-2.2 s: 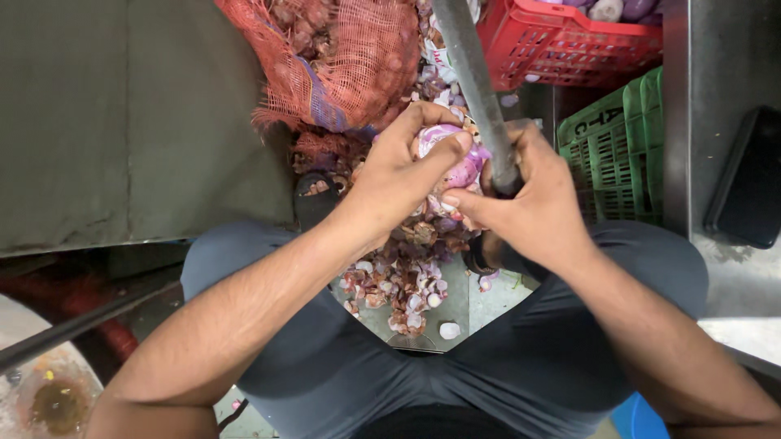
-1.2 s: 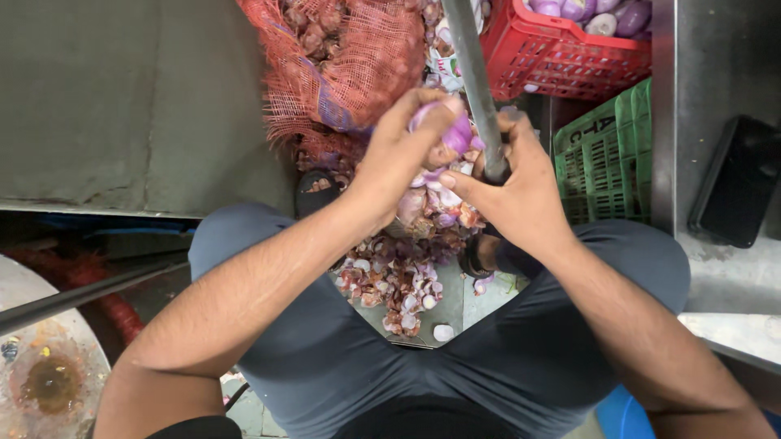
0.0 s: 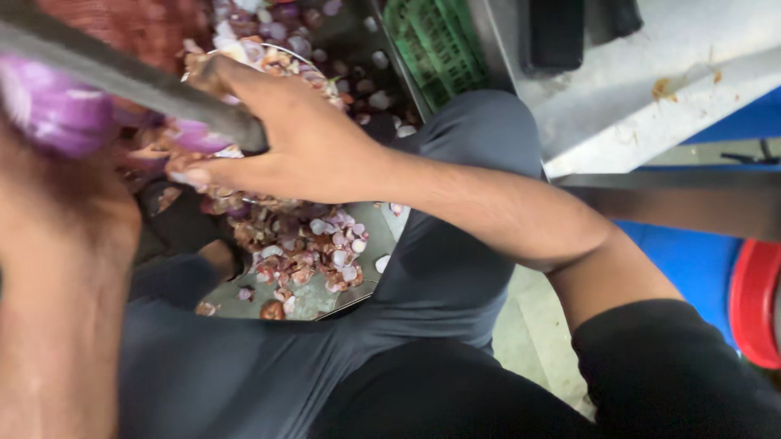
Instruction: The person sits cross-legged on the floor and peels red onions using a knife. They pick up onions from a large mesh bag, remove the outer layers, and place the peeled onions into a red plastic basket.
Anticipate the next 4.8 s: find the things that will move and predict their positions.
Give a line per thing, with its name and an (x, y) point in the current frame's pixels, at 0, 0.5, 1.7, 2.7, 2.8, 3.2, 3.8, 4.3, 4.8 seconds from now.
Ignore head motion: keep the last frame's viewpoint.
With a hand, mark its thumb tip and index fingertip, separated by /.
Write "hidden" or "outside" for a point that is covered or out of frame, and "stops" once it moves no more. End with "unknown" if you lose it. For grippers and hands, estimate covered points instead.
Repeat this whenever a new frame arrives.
long steel knife: (140, 88) (209, 93) outside outside outside outside outside outside outside
peeled purple onion: (55, 104) (180, 137) hidden hidden hidden hidden hidden hidden hidden
red mesh onion bag: (116, 30) (116, 30) (116, 30) (116, 68) (115, 69) (102, 79) (69, 73) (28, 42) outside
left hand: outside/(46, 46) (122, 136)/(159, 105) outside (168, 56)/(167, 55) (172, 67)/(163, 72) (194, 84)/(184, 70) (158, 89)/(119, 70) (170, 76)/(130, 80) outside
right hand: (195, 179)/(192, 99) (192, 176)/(219, 78) (226, 12)/(245, 12) (255, 43)/(268, 45) (256, 42)/(269, 45) (252, 52)/(267, 54) (230, 55)/(248, 58) (220, 59)/(242, 60) (202, 82)/(222, 81)

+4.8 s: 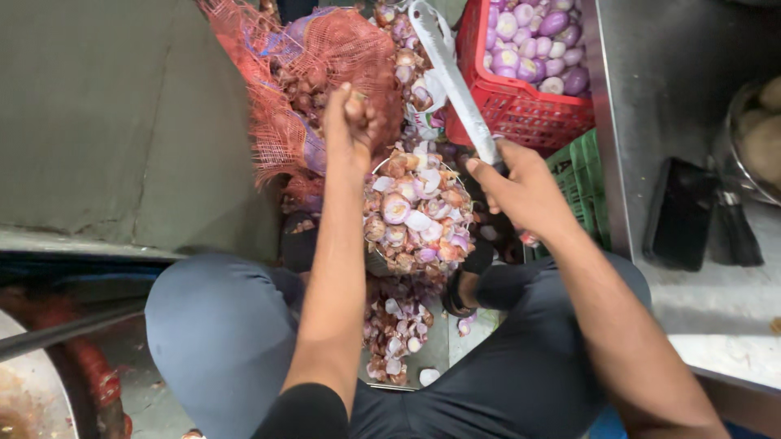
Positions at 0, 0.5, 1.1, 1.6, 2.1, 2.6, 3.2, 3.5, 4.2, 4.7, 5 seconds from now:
long steel knife: (470, 116) (451, 137) (450, 135) (448, 133) (467, 127) (408, 164) (467, 133) (470, 132) (455, 132) (471, 128) (452, 132)
small red onion: (355, 110) (424, 147) (431, 150) (434, 150) (466, 153) (447, 154) (441, 143) (450, 158) (448, 154) (465, 157) (466, 159)
left hand: (343, 81)/(352, 92) (403, 118)/(426, 124) (413, 123)/(434, 128) (417, 123)/(434, 126) (438, 124)/(478, 132) (423, 121)/(457, 142) (425, 112)/(443, 129) (431, 124)/(456, 134) (417, 122)/(452, 125) (438, 133)/(484, 141) (444, 132)/(480, 139)
right hand: (470, 164)/(473, 167) (466, 166)/(457, 197) (464, 161)/(456, 190) (462, 169)/(454, 198) (461, 166)/(470, 198) (441, 205)/(468, 220) (477, 161)/(471, 188) (482, 158)/(470, 188) (461, 174)/(460, 191) (462, 174)/(467, 192) (463, 175)/(479, 201)

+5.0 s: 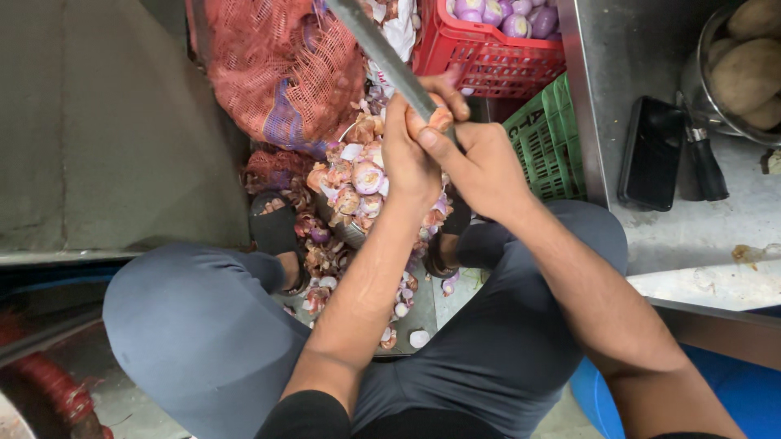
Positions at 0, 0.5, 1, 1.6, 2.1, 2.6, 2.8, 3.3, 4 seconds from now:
long steel knife: (409, 88) (363, 141) (445, 86) (498, 71) (495, 71) (492, 64) (483, 62) (462, 64) (459, 68)
small red onion: (427, 118) (398, 116) (429, 120) (452, 89) (434, 90) (444, 93) (437, 80) (431, 74) (436, 84)
left hand: (400, 89)/(441, 94) (358, 71)/(401, 93) (388, 81)/(424, 87) (438, 89)/(444, 71) (426, 82)/(415, 94) (426, 85)/(450, 65) (420, 83)/(439, 62) (429, 83)/(434, 65) (447, 94)/(433, 57)
right hand: (425, 136)/(447, 164) (401, 177)/(429, 184) (423, 140)/(454, 114) (476, 94)/(479, 100) (455, 113)/(478, 108) (467, 99)/(480, 95) (470, 114)/(476, 99) (463, 124)/(469, 105) (463, 123)/(474, 104)

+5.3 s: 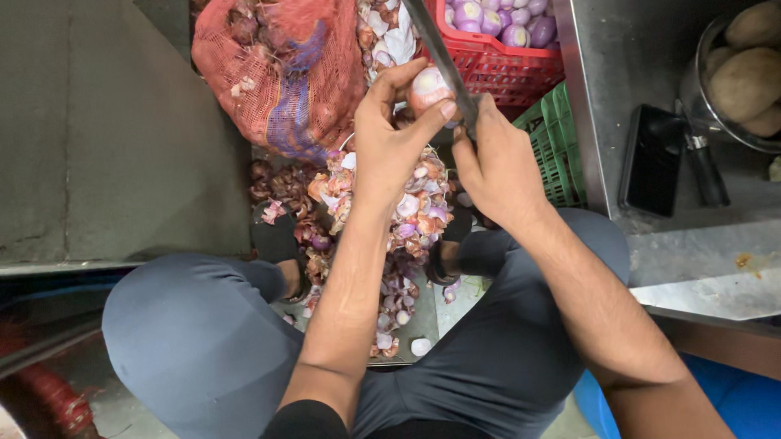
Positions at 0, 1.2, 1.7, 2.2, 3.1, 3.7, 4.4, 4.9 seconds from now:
long steel knife: (449, 73) (465, 85) (467, 85) (482, 83) (489, 81) (488, 81) (472, 82) (500, 73)
small red onion: (432, 94) (440, 111) (444, 115) (446, 120) (440, 109) (447, 119) stops
left hand: (451, 109)/(426, 63) (453, 132)/(447, 84) (459, 134)/(456, 90) (459, 135)/(456, 92) (441, 116)/(445, 82) (449, 126)/(455, 89) (448, 128)/(451, 93) (442, 117)/(455, 87)
right hand: (460, 132)/(478, 95) (456, 132)/(463, 116) (465, 134)/(469, 97) (467, 129)/(471, 105) (464, 115)/(464, 107) (475, 112)/(479, 113) (469, 123)/(466, 101) (479, 109)/(477, 100)

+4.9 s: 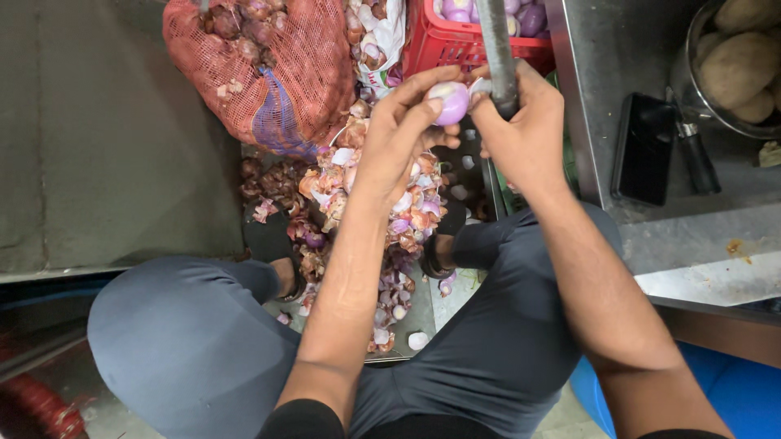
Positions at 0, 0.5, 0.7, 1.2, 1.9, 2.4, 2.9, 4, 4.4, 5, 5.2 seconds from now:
long steel knife: (499, 59) (522, 57) (481, 61) (474, 63) (510, 56) (449, 71) (485, 51) (490, 41) (456, 52) (432, 60) (431, 58)
small red onion: (447, 102) (432, 101) (430, 97) (446, 110) (420, 101) (436, 108) (463, 81) hidden hidden hidden hidden
left hand: (439, 105)/(452, 73) (430, 100)/(433, 75) (441, 100)/(439, 73) (458, 118)/(453, 76) (422, 100)/(428, 75) (422, 80)/(443, 91) (422, 93)/(441, 88) (303, 89)/(283, 73) (305, 121)/(294, 123) (310, 105)/(312, 95) (301, 114)/(303, 110)
right hand: (477, 97)/(475, 87) (482, 86)/(485, 88) (464, 103)/(469, 93) (468, 117)/(466, 87) (487, 97)/(487, 90) (444, 135)/(465, 114) (465, 104)/(489, 80) (491, 75)/(506, 48) (471, 87)/(473, 59) (461, 92)/(460, 66) (463, 92)/(461, 65)

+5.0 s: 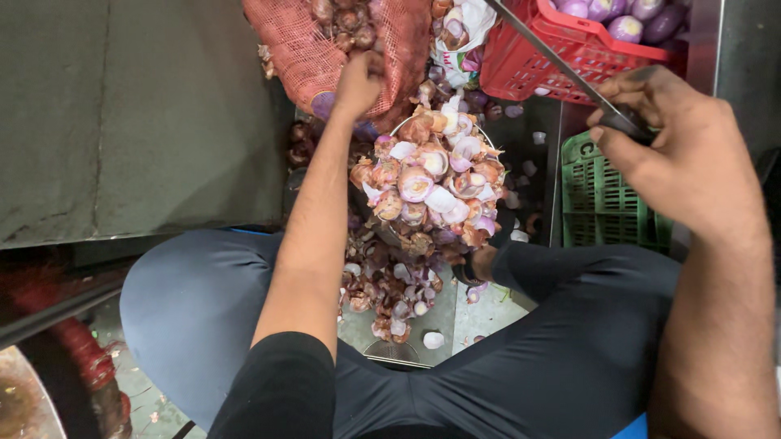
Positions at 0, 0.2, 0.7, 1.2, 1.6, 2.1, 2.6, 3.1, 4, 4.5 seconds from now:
long steel knife: (574, 79) (571, 75) (565, 80) (572, 84) (590, 78) (539, 97) (542, 104) (520, 131) (464, 156) (539, 116)
orange-skinned onion: hidden hidden hidden hidden (339, 5) (426, 88) (489, 124) (479, 119) (513, 130) (528, 100)
red mesh onion bag: (342, 51) (341, 47) (333, 41) (341, 20) stops
left hand: (377, 75)/(382, 64) (366, 83)/(367, 78) (385, 101)/(373, 64) (366, 38)/(359, 32) outside (388, 36)/(439, 50) (466, 67)/(495, 78) (458, 55)/(495, 68) (487, 66)/(522, 97) (508, 67)/(533, 68)
right hand: (602, 131)/(609, 94) (604, 130)/(610, 92) (596, 141)/(609, 101) (611, 147)/(614, 105) (613, 143)/(626, 98) (561, 162)/(541, 186) (548, 182)/(521, 207) (533, 196)/(516, 218) (505, 222)/(535, 234) (563, 181)/(532, 219)

